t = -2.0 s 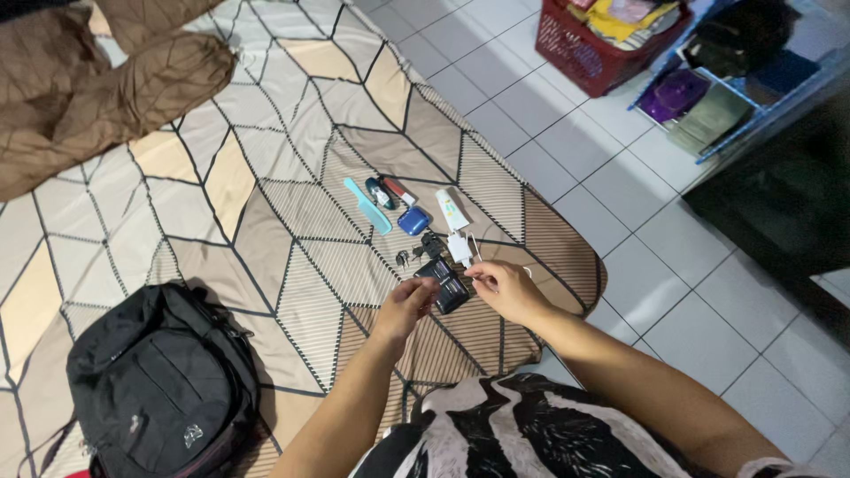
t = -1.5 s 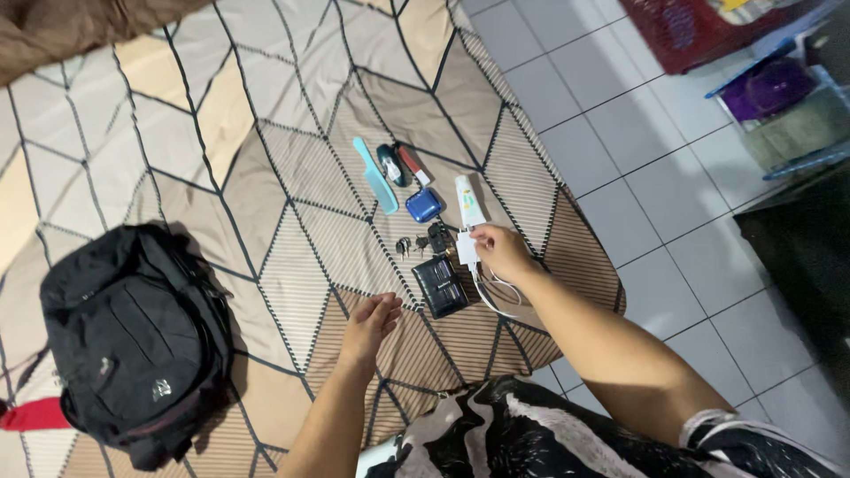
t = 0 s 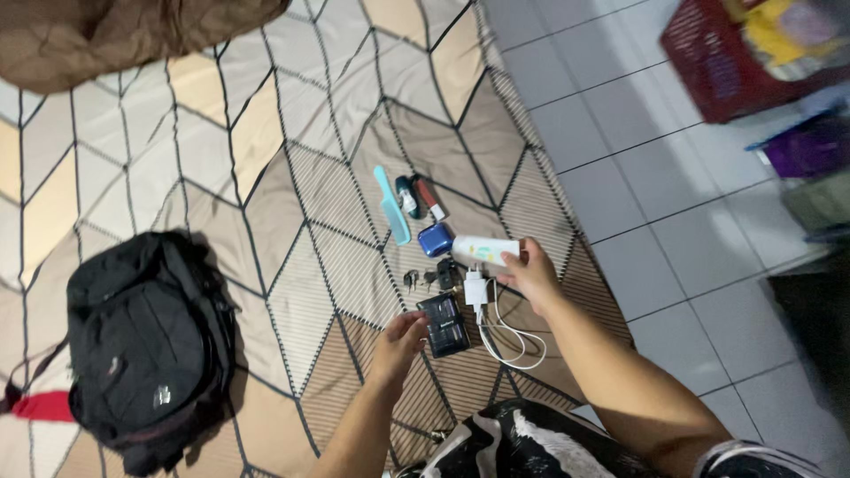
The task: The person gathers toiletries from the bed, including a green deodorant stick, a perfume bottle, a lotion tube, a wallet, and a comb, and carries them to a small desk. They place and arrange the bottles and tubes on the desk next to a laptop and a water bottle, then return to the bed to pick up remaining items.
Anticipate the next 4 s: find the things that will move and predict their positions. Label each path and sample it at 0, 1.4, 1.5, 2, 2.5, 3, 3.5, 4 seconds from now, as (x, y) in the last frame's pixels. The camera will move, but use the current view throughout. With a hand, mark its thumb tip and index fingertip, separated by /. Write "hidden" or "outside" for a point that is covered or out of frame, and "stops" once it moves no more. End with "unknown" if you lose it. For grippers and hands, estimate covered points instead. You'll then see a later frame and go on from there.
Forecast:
white lotion tube: (487, 251) outside outside outside outside outside outside outside
left hand: (422, 321)/(425, 315) outside outside outside outside outside outside outside
right hand: (505, 254)/(510, 244) outside outside outside outside outside outside outside

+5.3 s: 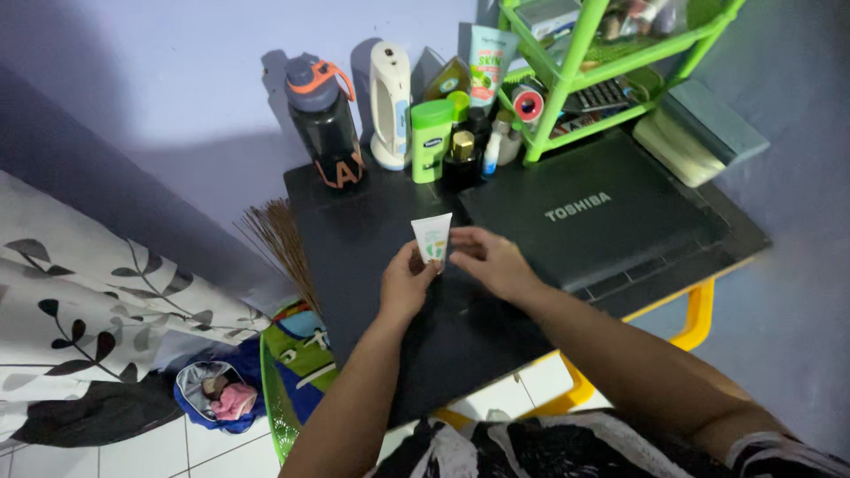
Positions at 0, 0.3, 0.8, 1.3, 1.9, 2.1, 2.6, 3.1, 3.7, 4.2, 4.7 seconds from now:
white lotion tube: (432, 240) (418, 197) (422, 172) (426, 171) (427, 173) (427, 173) (427, 173) (427, 173) (427, 173) hidden hidden
left hand: (439, 263)/(431, 242) (426, 218)/(414, 203) (429, 192)/(418, 177) (431, 190)/(420, 171) (421, 223)/(401, 209) (422, 240)/(407, 228) (432, 277)/(419, 264) (403, 343)/(393, 326) outside outside outside
right hand: (456, 258)/(455, 232) (428, 236)/(431, 196) (425, 211)/(436, 170) (428, 215)/(436, 181) (432, 235)/(433, 202) (438, 248)/(436, 214) (460, 276)/(449, 245) (435, 331)/(417, 301) outside outside outside

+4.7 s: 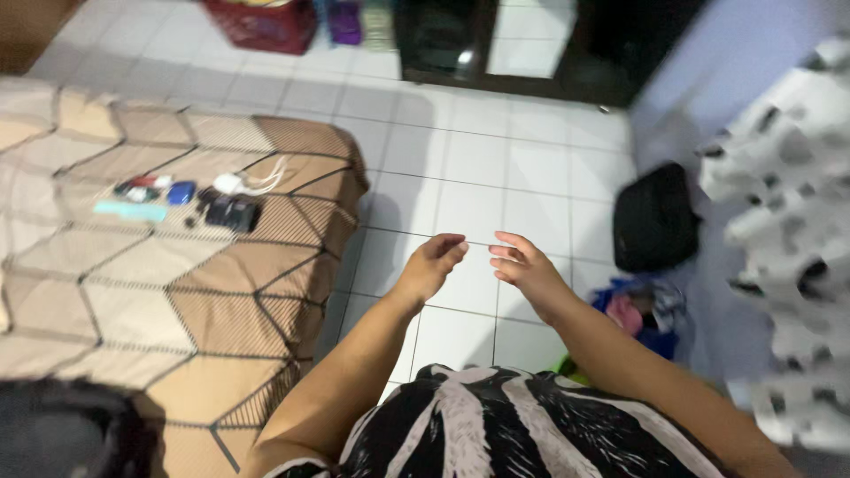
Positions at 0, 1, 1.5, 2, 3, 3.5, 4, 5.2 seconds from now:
dark green roll-on deodorant: (137, 193) (137, 193) (137, 193) (137, 193) (137, 193) (137, 193) (136, 193) (162, 196)
left hand: (464, 247)/(463, 241) (307, 235)/(310, 234) (225, 221)/(234, 223) (185, 212)/(195, 215) (199, 224)/(205, 230) (173, 217)/(179, 221) (167, 237)/(178, 242) (143, 201)/(148, 204)
right hand: (498, 262)/(496, 237) (347, 221)/(334, 217) (260, 212)/(251, 212) (214, 192)/(208, 197) (204, 196)/(203, 199) (146, 198)/(132, 181) (151, 203)/(128, 202) (169, 189)/(152, 191)

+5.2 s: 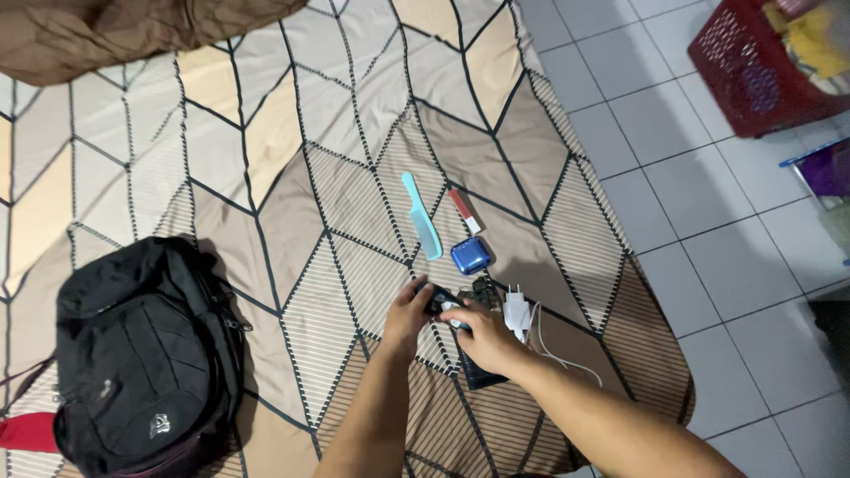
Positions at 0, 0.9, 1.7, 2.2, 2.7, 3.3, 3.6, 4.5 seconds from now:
dark green roll-on deodorant: (448, 308) (512, 358) (484, 459) outside outside outside outside hidden
left hand: (428, 287)/(429, 277) (471, 369)/(477, 348) (438, 459)/(462, 443) outside outside outside outside unknown
right hand: (460, 332)/(444, 314) (521, 394)/(517, 348) outside/(487, 461) outside outside outside outside unknown

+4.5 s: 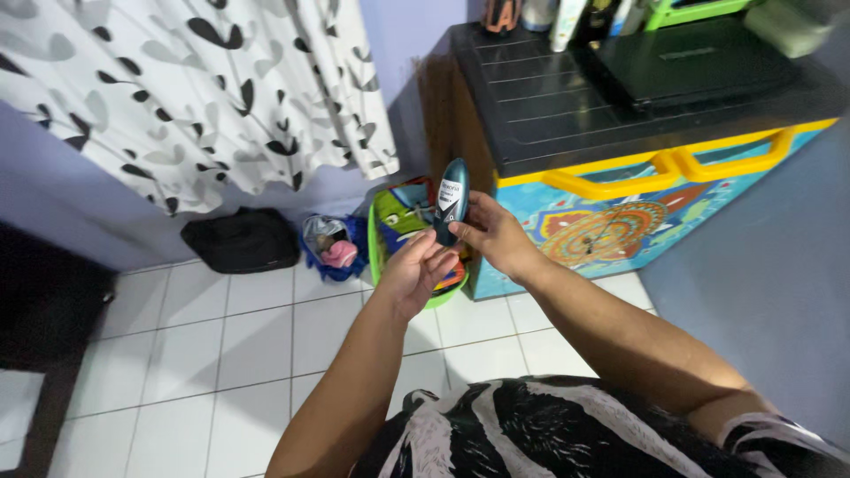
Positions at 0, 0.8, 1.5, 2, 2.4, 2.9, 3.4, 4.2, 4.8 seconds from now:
dark green roll-on deodorant: (452, 200) (622, 143) (605, 56) (601, 36) (573, 21) (543, 16) (549, 14) stops
left hand: (429, 230)/(441, 230) (597, 168)/(597, 174) (595, 88)/(589, 90) (574, 58)/(568, 62) (576, 49)/(565, 36) (547, 36)/(532, 17) (552, 36)/(540, 13) (555, 39)/(531, 28) (545, 55)/(536, 57)
right hand: (453, 227)/(455, 198) (622, 165)/(612, 146) (606, 72)/(604, 60) (597, 45)/(602, 38) (573, 32)/(577, 13) outside outside outside (584, 44)/(580, 30)

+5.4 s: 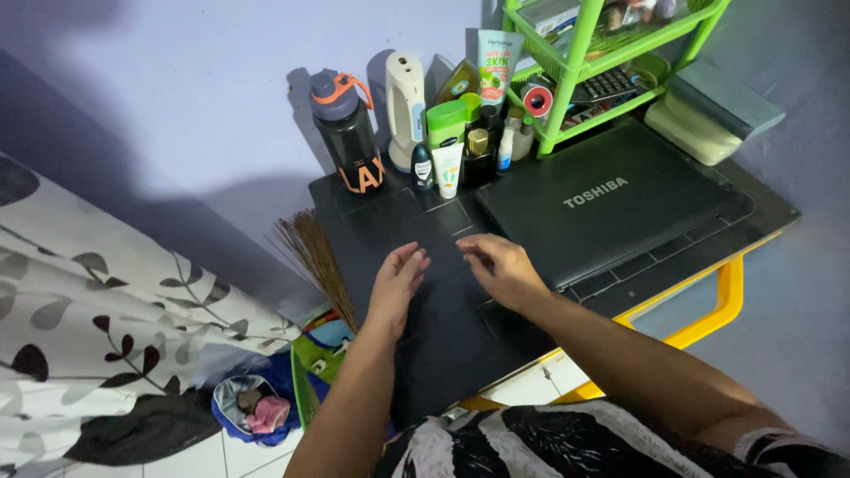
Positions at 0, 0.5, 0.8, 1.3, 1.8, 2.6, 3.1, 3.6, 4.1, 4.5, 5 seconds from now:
left hand: (418, 253)/(419, 245) (438, 289)/(436, 278) (445, 323)/(441, 310) (394, 460)/(386, 435) outside outside outside outside outside outside outside
right hand: (468, 259)/(461, 244) (494, 282)/(481, 270) (500, 307)/(486, 297) (439, 415)/(421, 410) outside outside outside outside outside outside outside

